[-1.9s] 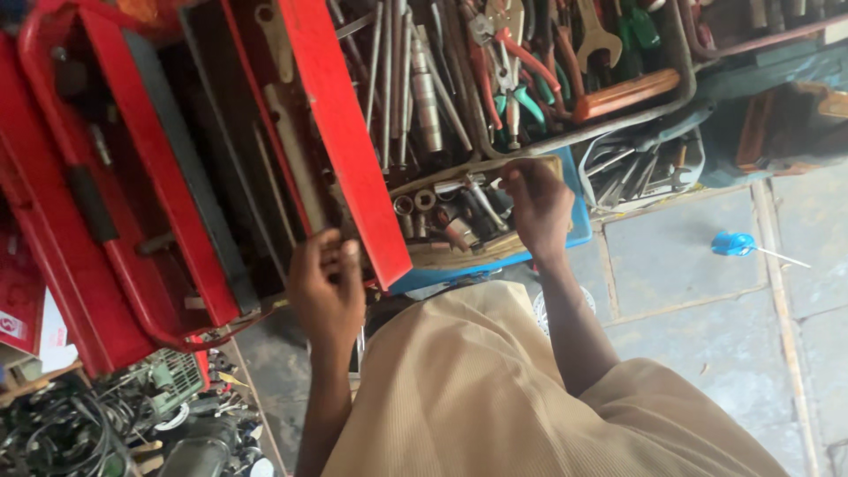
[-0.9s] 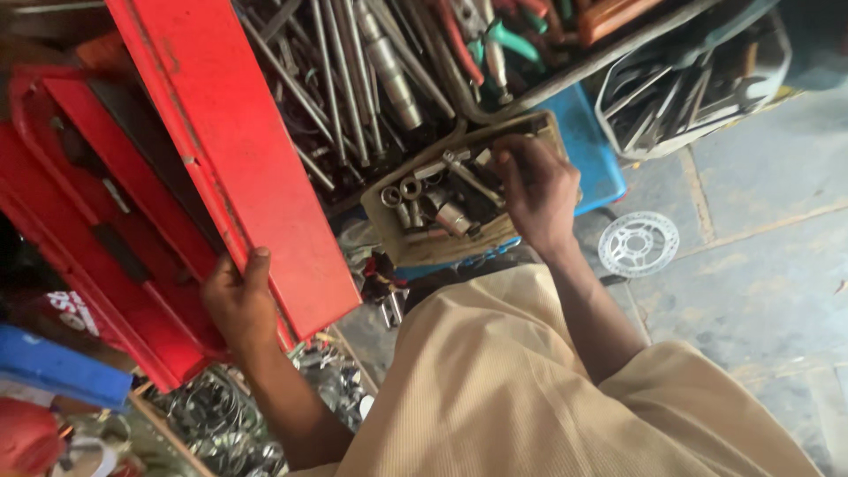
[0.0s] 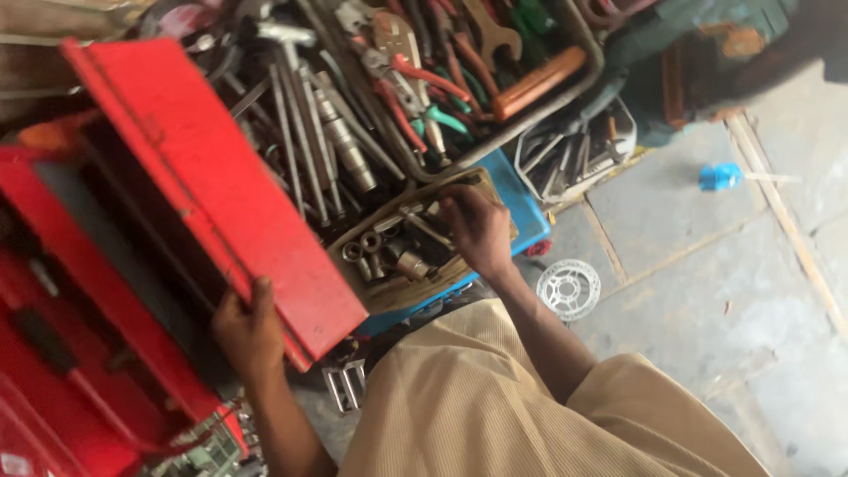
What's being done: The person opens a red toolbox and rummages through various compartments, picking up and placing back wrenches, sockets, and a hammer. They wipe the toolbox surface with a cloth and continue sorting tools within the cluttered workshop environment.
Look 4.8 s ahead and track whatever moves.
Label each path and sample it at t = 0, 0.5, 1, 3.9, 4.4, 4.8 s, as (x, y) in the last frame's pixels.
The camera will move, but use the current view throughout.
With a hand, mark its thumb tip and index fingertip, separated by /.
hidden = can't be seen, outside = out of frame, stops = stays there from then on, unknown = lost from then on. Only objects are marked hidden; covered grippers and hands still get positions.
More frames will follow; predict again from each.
red metal cantilever toolbox: (132, 265) (134, 304) (126, 300) hidden (127, 305) (135, 318)
left hand: (263, 283)/(260, 275) (245, 292)/(246, 301) (241, 299)/(242, 301) unknown
right hand: (448, 200)/(445, 194) (450, 194)/(445, 190) (452, 193)/(447, 192) (460, 216)/(458, 207) (456, 204)/(453, 198) (451, 206)/(449, 203)

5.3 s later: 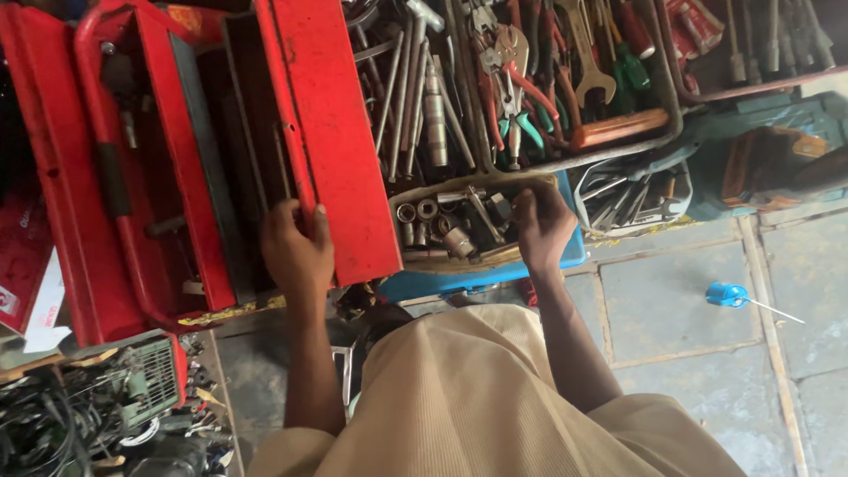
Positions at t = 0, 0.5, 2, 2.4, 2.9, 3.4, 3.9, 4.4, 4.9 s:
red metal cantilever toolbox: (212, 159) (211, 174) (228, 195) (212, 191) (215, 192) (226, 198) stops
steel band strap wrench: hidden hidden (345, 19) (345, 19) (345, 19) (345, 19) (361, 40) (369, 37) (374, 50)
bunch of steel T-handle socket wrenches: (404, 93) (404, 93) (404, 93) (397, 77) (398, 88) (397, 82) (417, 76) (440, 70) (448, 76)
left hand: (320, 209)/(300, 208) (306, 192)/(299, 210) (303, 197)/(304, 218) (304, 197)/(305, 223) (298, 200)/(297, 222) (388, 143)/(378, 130) (417, 142)/(398, 136) (402, 120)/(393, 122) (400, 114)/(391, 120)
right hand: (527, 191)/(522, 188) (517, 196)/(511, 193) (357, 40)/(349, 29) (369, 139)/(362, 124) (376, 134)/(375, 121) (371, 127)/(375, 88) (429, 126)/(436, 101) (430, 109)/(459, 96) (425, 107)/(468, 89)

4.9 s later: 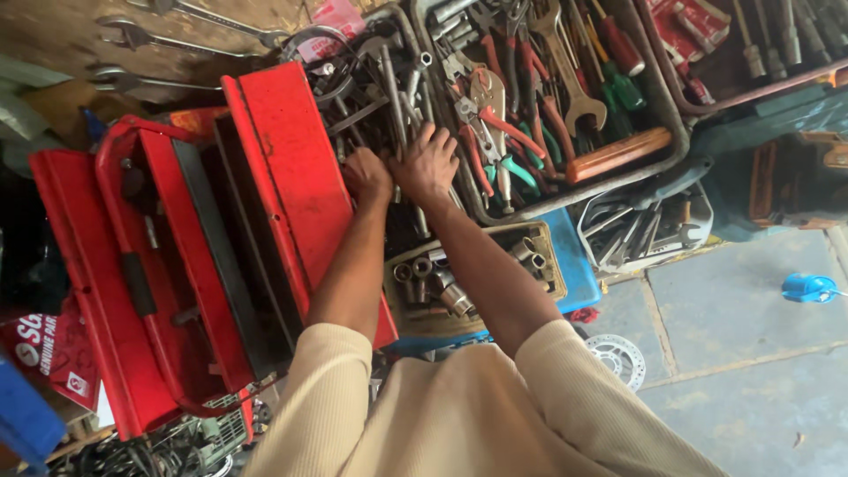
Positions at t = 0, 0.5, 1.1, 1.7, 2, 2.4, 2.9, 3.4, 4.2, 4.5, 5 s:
red metal cantilever toolbox: (212, 252) (212, 252) (212, 252) (212, 252) (212, 252) (212, 252) (212, 252) (212, 252) (219, 273) (235, 257) (151, 318)
steel band strap wrench: (342, 93) (342, 93) (346, 97) (354, 158) (228, 230) (176, 291) (201, 258) (196, 263) (176, 285) (180, 280) (195, 289)
bunch of steel T-handle socket wrenches: (404, 119) (408, 121) (407, 123) (336, 176) stops
left hand: (374, 154)/(367, 161) (384, 150)/(365, 154) (386, 156)/(384, 157) (379, 289)/(381, 283) (281, 360)/(278, 353) (221, 393)/(216, 373) (246, 332)/(246, 331) (230, 354)/(221, 348) (219, 357)/(219, 357) (224, 348)/(222, 353) (225, 352)/(221, 349)
right hand: (384, 154)/(428, 129) (384, 160)/(434, 127) (393, 167)/(433, 128) (376, 192)/(390, 168) (287, 256)/(268, 252) (173, 356)/(162, 342) (196, 306)/(215, 299) (207, 298)/(225, 290) (273, 259)/(287, 243) (312, 240)/(332, 228) (204, 336)/(204, 329)

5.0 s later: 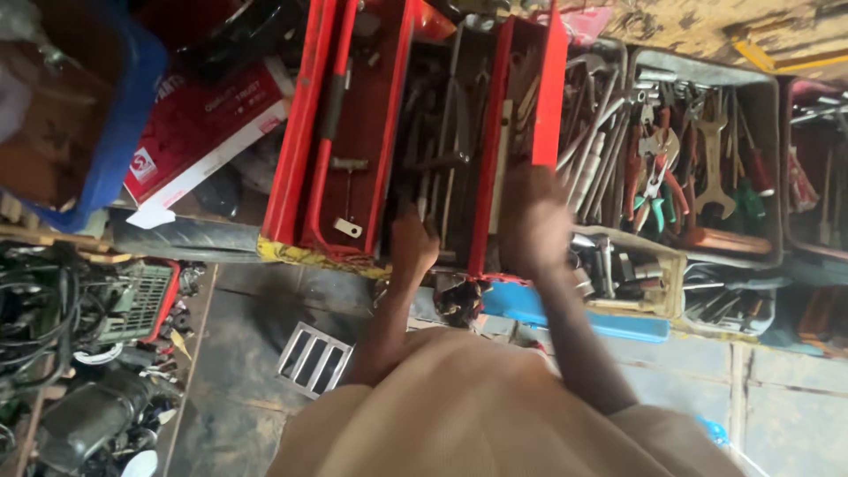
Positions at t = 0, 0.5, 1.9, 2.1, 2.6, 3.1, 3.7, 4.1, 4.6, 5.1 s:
red metal cantilever toolbox: (417, 139) (422, 135) (425, 154) (422, 156) (417, 159) (411, 161) (412, 162) (406, 162) stops
steel band strap wrench: (435, 143) (437, 144) (430, 164) (433, 149) (434, 151) (434, 165) (420, 164) (445, 159) (430, 172) (426, 174)
left hand: (430, 208)/(420, 204) (326, 132)/(274, 115) (311, 117)/(286, 109) (311, 119)/(288, 117) (307, 121)/(282, 116) stops
right hand: (513, 182)/(521, 177) (419, 213)/(440, 195) (417, 212)/(418, 212) (417, 192)/(416, 199) (430, 199)/(433, 193) (446, 225)/(472, 200) (428, 209)/(427, 195) (442, 207)/(435, 187) (416, 229)/(442, 176) (406, 217)/(439, 185)

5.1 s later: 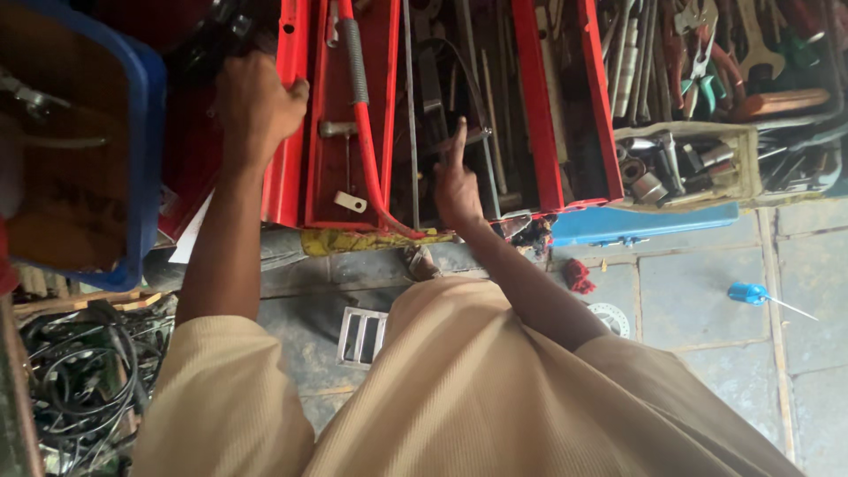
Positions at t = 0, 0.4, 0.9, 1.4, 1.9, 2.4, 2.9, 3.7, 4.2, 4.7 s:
red metal cantilever toolbox: (444, 106) (442, 104) (475, 57) (475, 57) (475, 57) (475, 57) (475, 57) (497, 11) (451, 32) (478, 20)
steel band strap wrench: (448, 113) (443, 73) (434, 88) (451, 64) (449, 51) (453, 52) (445, 55) (455, 55) (450, 64) (470, 61)
left hand: (303, 80)/(275, 82) (301, 74)/(269, 52) (349, 38)/outside (482, 69)/(467, 53) (476, 67)/(466, 69) (471, 74)/(466, 82) (433, 83)/(432, 77) (430, 15)/(428, 8) (293, 65)/(262, 41) (321, 96)/(289, 75)
right hand: (435, 167)/(466, 122) (425, 131)/(437, 86) (426, 154)/(429, 127) (485, 126)/(489, 123) (481, 127)/(487, 128) (492, 95)/(491, 95) (444, 67)/(459, 26) (433, 89)/(447, 52) (418, 91)/(440, 69) (451, 127)/(453, 116)

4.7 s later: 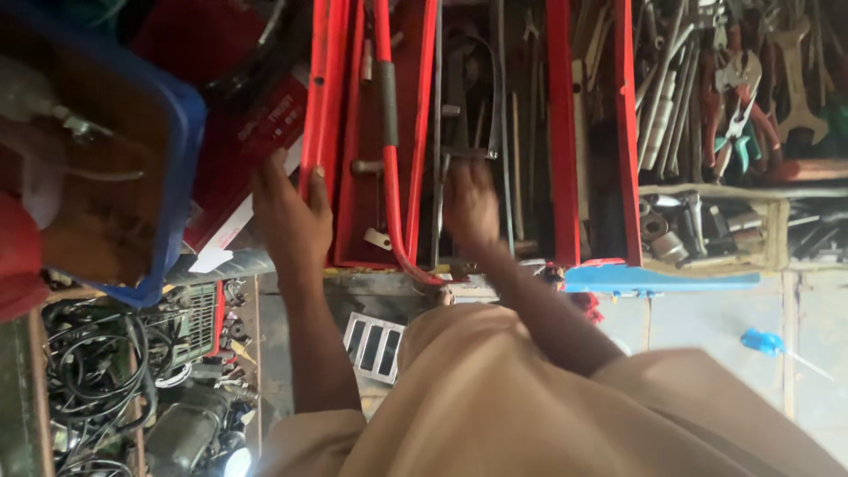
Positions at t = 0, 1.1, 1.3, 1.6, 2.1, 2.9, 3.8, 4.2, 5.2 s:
red metal cantilever toolbox: (466, 126) (476, 155) (505, 158) (546, 170) (551, 164) (593, 150) (548, 169) (534, 148) (504, 112)
steel band strap wrench: (470, 119) (471, 119) (543, 122) (732, 128) (834, 110) (772, 124) (683, 72) (677, 81) (613, 41)
left hand: (316, 170)/(285, 151) (309, 171)/(293, 172) (347, 172)/(335, 176) (410, 168)/(384, 145) (437, 176)/(422, 174) (476, 166)/(452, 153) (493, 159)/(471, 157) (400, 156)/(378, 136) (409, 156)/(383, 172)
right hand: (450, 182)/(452, 170) (473, 198)/(485, 202) (528, 211)/(543, 216) (670, 213)/(666, 216) (739, 183)/(729, 203) (711, 180)/(700, 197) (655, 140)/(647, 136) (639, 145)/(640, 149) (582, 121)/(579, 110)

